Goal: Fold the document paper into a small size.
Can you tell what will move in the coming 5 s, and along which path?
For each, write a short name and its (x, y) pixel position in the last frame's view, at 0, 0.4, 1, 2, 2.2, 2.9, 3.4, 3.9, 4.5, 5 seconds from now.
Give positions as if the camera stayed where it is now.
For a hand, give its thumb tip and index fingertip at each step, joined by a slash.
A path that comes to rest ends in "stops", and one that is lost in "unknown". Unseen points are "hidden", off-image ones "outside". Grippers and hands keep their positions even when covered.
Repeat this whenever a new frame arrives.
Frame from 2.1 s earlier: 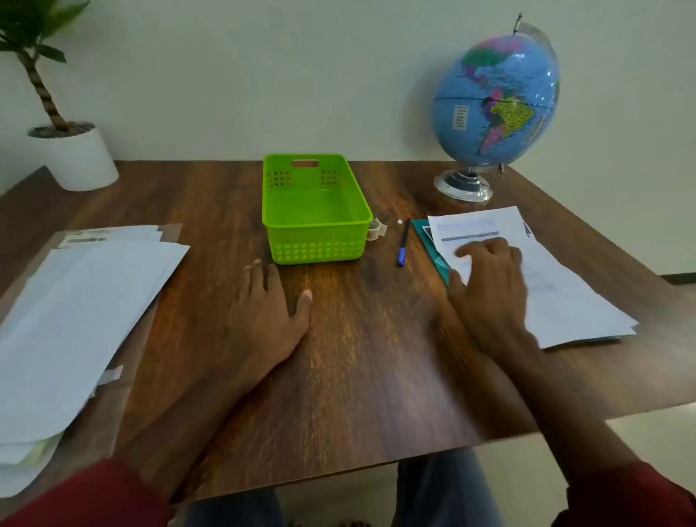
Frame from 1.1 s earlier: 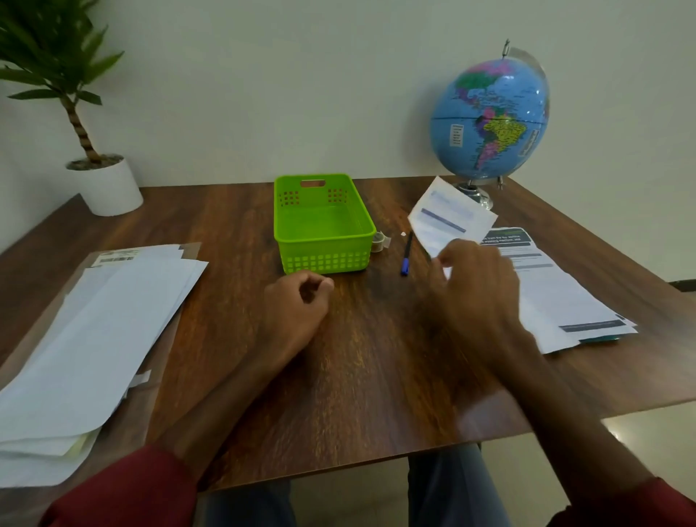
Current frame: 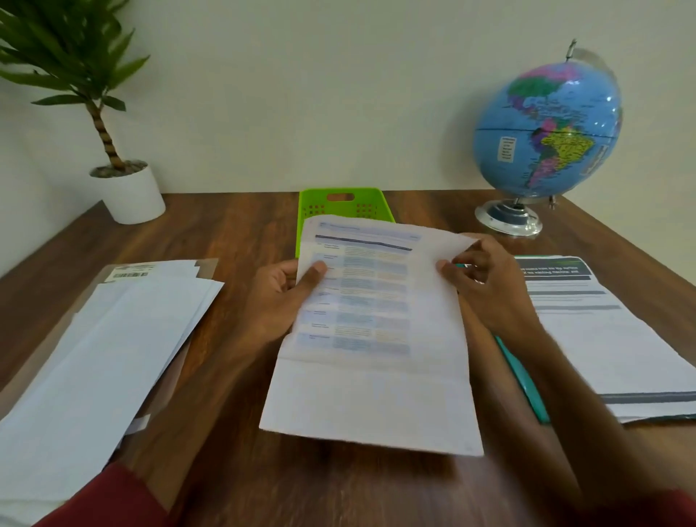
printed document sheet: (375, 331) (367, 341) (366, 341) (366, 316) (363, 303) (368, 286) (374, 271) (370, 284) (364, 301) (361, 345)
left hand: (321, 268)/(329, 271) (309, 264)/(319, 277) (323, 274)/(316, 257) (312, 266)/(309, 252) (299, 267)/(309, 266) (315, 271)/(316, 263) (280, 239)/(315, 256) (322, 286)/(310, 251) (297, 296)/(328, 286) (344, 348)/(350, 335)
right hand: (441, 259)/(454, 243) (439, 269)/(438, 266) (455, 263)/(442, 248) (435, 269)/(430, 261) (435, 277)/(431, 263) (455, 260)/(450, 234) (436, 272)/(435, 258) (450, 274)/(432, 267) (430, 301)/(413, 294) (441, 336)/(396, 336)

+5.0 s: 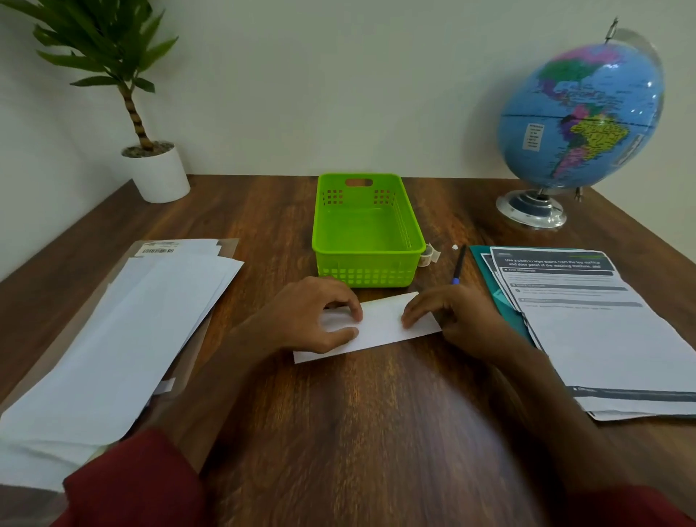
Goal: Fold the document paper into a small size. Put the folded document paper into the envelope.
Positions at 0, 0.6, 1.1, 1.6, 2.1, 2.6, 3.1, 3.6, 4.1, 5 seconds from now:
printed document sheet: (372, 325) (361, 340) (351, 349) (354, 350) (354, 352) stops
long white envelope: (128, 339) (128, 339) (128, 339) (138, 335) (144, 327) (205, 305) (228, 290) (260, 306) (263, 314) (250, 320)
left hand: (355, 328)/(362, 317) (352, 321)/(356, 312) (172, 331)/(128, 301) (168, 367)/(79, 346) (118, 304)/(91, 309) (198, 309)/(168, 293) (245, 325)/(240, 315) (263, 345)/(268, 336) (331, 347)/(317, 276) (344, 354)/(338, 270)
right hand: (452, 323)/(407, 320) (412, 323)/(382, 322) (334, 350)/(313, 351) (330, 348)/(312, 351) (327, 348)/(311, 351) (330, 304)/(324, 287) (346, 303)/(346, 297) (360, 305)/(346, 299) (370, 306)/(360, 309) (356, 324)/(340, 307)

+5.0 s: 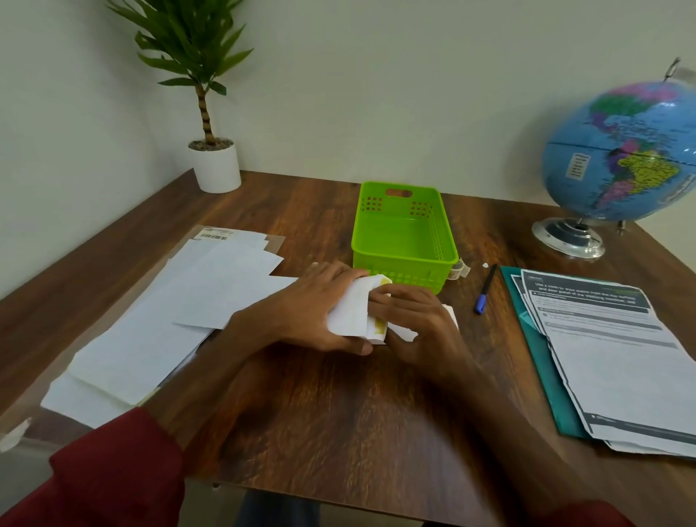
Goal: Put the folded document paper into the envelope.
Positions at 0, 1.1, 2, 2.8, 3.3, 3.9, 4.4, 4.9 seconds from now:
printed document sheet: (402, 331) (402, 331) (400, 336) (404, 322) (404, 332) (400, 338) (380, 308) (390, 315)
long white envelope: (288, 305) (287, 296) (257, 289) (249, 290) (265, 302) (285, 322) (253, 294) (275, 310)
left hand: (369, 348)/(371, 272) (330, 339)/(348, 278) (292, 330)/(302, 266) (291, 334)/(299, 261) (323, 347)/(327, 272) (346, 363)/(352, 287) (313, 335)/(314, 262) (342, 345)/(334, 269)
right hand: (382, 324)/(370, 305) (382, 314)/(377, 319) (388, 348)/(391, 309) (406, 307)/(399, 286) (394, 318)/(385, 295) (395, 303)/(398, 274) (425, 296)/(420, 294) (410, 295)/(408, 286)

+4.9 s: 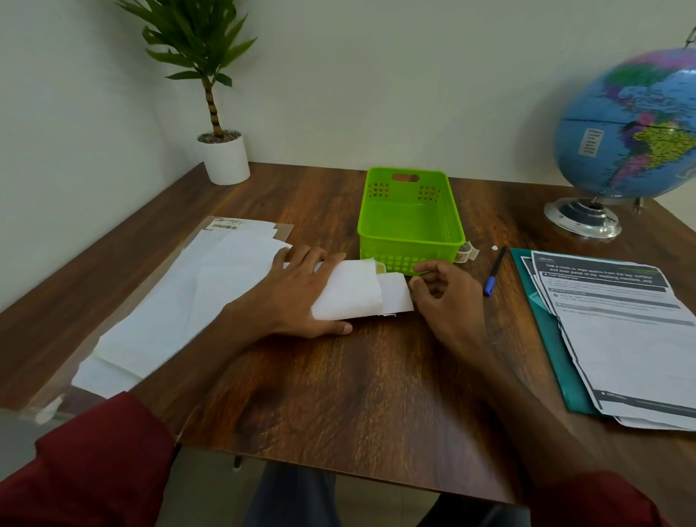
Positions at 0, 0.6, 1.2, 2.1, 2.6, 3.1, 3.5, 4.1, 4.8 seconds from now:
long white envelope: (285, 293) (320, 304) (340, 304) (330, 309) (326, 299) (338, 296) (337, 297) (350, 269) (397, 358)
left hand: (350, 326)/(341, 253) (383, 335)/(370, 262) (402, 342)/(388, 252) (398, 340)/(384, 266) (398, 327)/(379, 254) (409, 324)/(425, 286) (403, 320)/(403, 298) (437, 250)/(401, 180) (365, 401)/(374, 385)
right hand: (417, 277)/(415, 269) (411, 266)/(419, 253) (452, 266)/(448, 288) (415, 278)/(409, 283) (406, 279)/(398, 283) (422, 276)/(406, 271) (416, 286)/(404, 278) (460, 253)/(449, 225) (425, 427)/(389, 398)

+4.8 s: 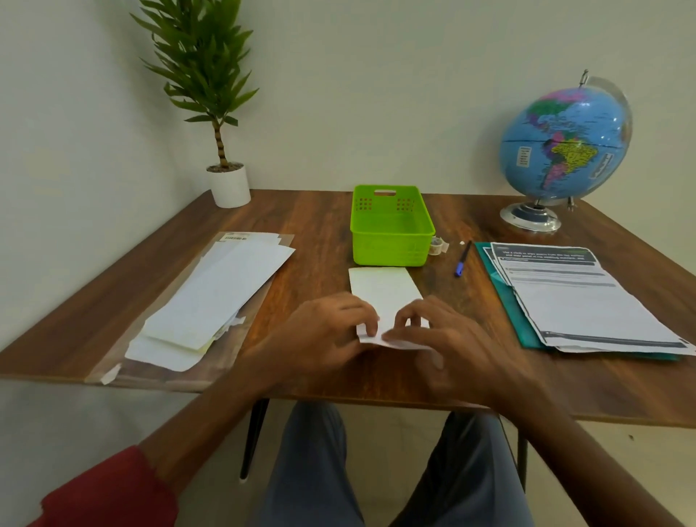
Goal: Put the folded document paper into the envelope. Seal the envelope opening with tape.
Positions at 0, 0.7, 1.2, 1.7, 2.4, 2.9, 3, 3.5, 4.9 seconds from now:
long white envelope: (389, 304) (400, 319) (404, 322) stops
left hand: (369, 335)/(374, 328) (397, 314)/(398, 303) (416, 275)/(409, 278) stops
right hand: (414, 352)/(386, 334) (402, 376)/(384, 354) (465, 255)/(461, 250) (449, 245)/(439, 244) (441, 247)/(438, 247) (451, 241)/(437, 243) (455, 244)/(437, 241) (444, 248)/(442, 245) (455, 250)/(451, 248)

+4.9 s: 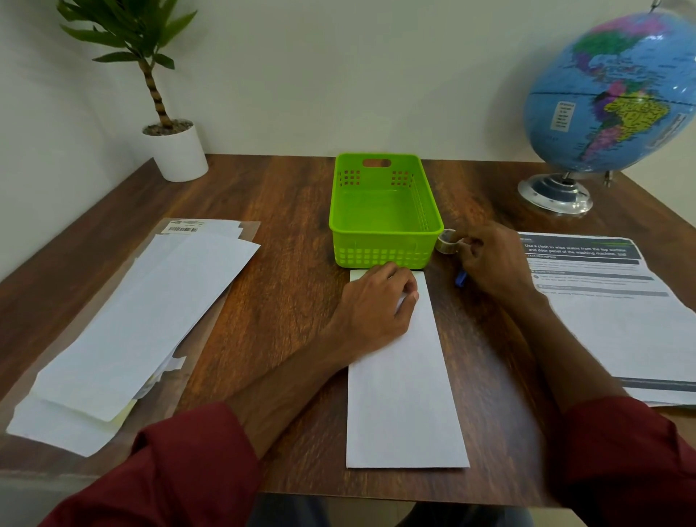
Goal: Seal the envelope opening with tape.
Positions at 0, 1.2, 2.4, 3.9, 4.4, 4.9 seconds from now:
long white envelope: (400, 361) (400, 360) (401, 364) (401, 364) (403, 369) (406, 378)
piece of clear tape: hidden hidden (407, 271) (412, 270) (429, 279) (417, 281)
left hand: (414, 289)/(411, 290) (414, 290)/(411, 290) (403, 260)/(402, 259) (408, 266)/(406, 247) (417, 310)/(413, 265) (410, 304)/(408, 271)
right hand: (466, 247)/(460, 243) (472, 250)/(460, 236) (416, 282)/(417, 257) (422, 270)/(422, 256) (424, 277)/(424, 274) (418, 279)/(415, 275)

